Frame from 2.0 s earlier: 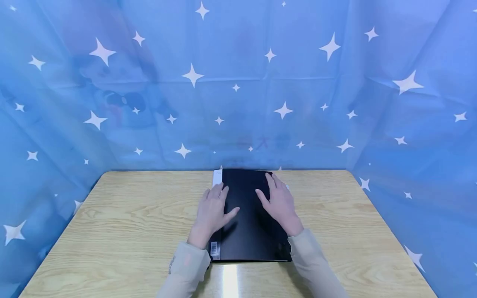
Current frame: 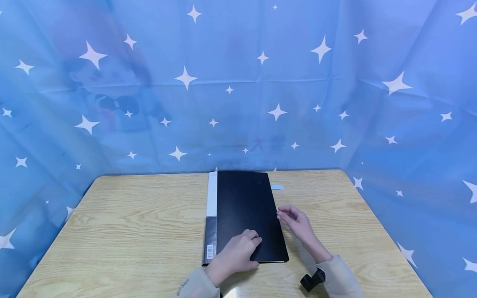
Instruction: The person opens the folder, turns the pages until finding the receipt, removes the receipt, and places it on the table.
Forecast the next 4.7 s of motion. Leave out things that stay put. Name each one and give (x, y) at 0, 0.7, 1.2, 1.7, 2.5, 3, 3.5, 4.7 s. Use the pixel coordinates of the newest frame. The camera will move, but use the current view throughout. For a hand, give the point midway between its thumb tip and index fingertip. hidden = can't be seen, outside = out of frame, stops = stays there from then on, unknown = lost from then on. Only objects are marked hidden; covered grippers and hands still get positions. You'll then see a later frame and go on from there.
black folder: (243, 216) (243, 216) (242, 214) (243, 212) (239, 207) (233, 203) (219, 199) (199, 212)
left hand: (266, 251) (267, 249) (267, 248) (266, 244) (255, 236) (237, 232) (217, 231) (160, 239)
right hand: (285, 212) (289, 212) (292, 212) (296, 210) (288, 210) (276, 209) (269, 211) (268, 215)

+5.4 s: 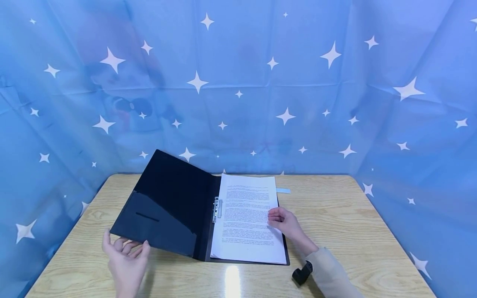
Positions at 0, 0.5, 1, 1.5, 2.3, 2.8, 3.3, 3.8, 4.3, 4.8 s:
left hand: (133, 236) (125, 245) (126, 252) (128, 254) (131, 254) (136, 250) (136, 250) unknown
right hand: (274, 219) (275, 219) (275, 219) (275, 219) (274, 219) (276, 212) (281, 184) (282, 175) (282, 174) (280, 172)

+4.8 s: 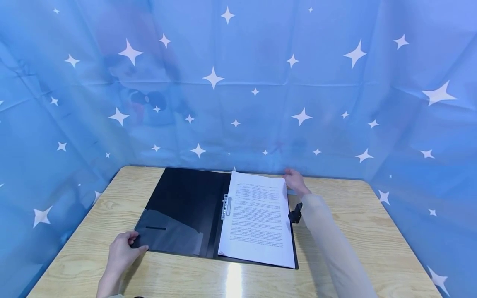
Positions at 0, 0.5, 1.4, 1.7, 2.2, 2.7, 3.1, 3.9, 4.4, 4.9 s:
right hand: (291, 173) (289, 175) (289, 177) (290, 177) (289, 179) (285, 177) (285, 177) (288, 179) (288, 187) (288, 187)

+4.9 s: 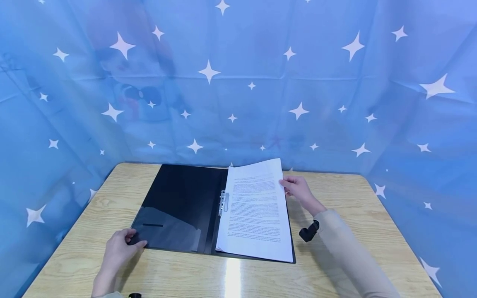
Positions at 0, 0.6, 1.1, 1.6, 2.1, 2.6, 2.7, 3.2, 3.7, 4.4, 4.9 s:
printed white page: (255, 209) (251, 205) (241, 202) (234, 200) (228, 199) (221, 201) (220, 201) (216, 202) (213, 203) (204, 202) (200, 204)
left hand: (144, 238) (153, 231) (169, 221) (182, 215) (195, 211) (208, 208) (209, 208) (207, 214) (198, 214) (182, 212) (176, 210)
right hand: (286, 183) (273, 175) (256, 165) (246, 163) (234, 163) (225, 163) (223, 163) (219, 165) (220, 166) (230, 168) (243, 171)

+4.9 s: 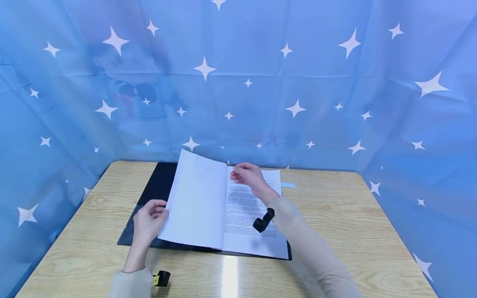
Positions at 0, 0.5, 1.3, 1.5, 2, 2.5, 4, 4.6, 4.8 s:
left hand: (172, 209) (171, 212) (173, 219) stops
right hand: (239, 169) (255, 170) (273, 171) (275, 171) (283, 171) (287, 169) (282, 178) (278, 183) (277, 184)

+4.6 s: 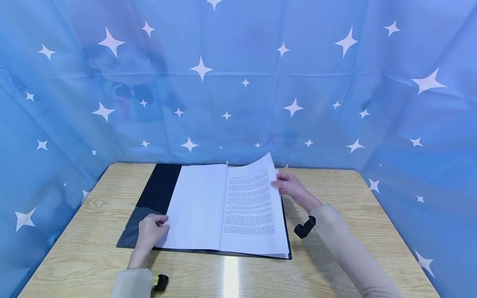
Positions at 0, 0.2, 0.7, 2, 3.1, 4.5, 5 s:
printed white page: (251, 206) (250, 205) (248, 202) (229, 194) (205, 202) (201, 205) (199, 201)
left hand: (172, 223) (172, 223) (173, 224) (174, 224) (185, 209) (183, 213) (179, 214)
right hand: (277, 182) (275, 183) (269, 182) (237, 170) (213, 174) (203, 178) (204, 176)

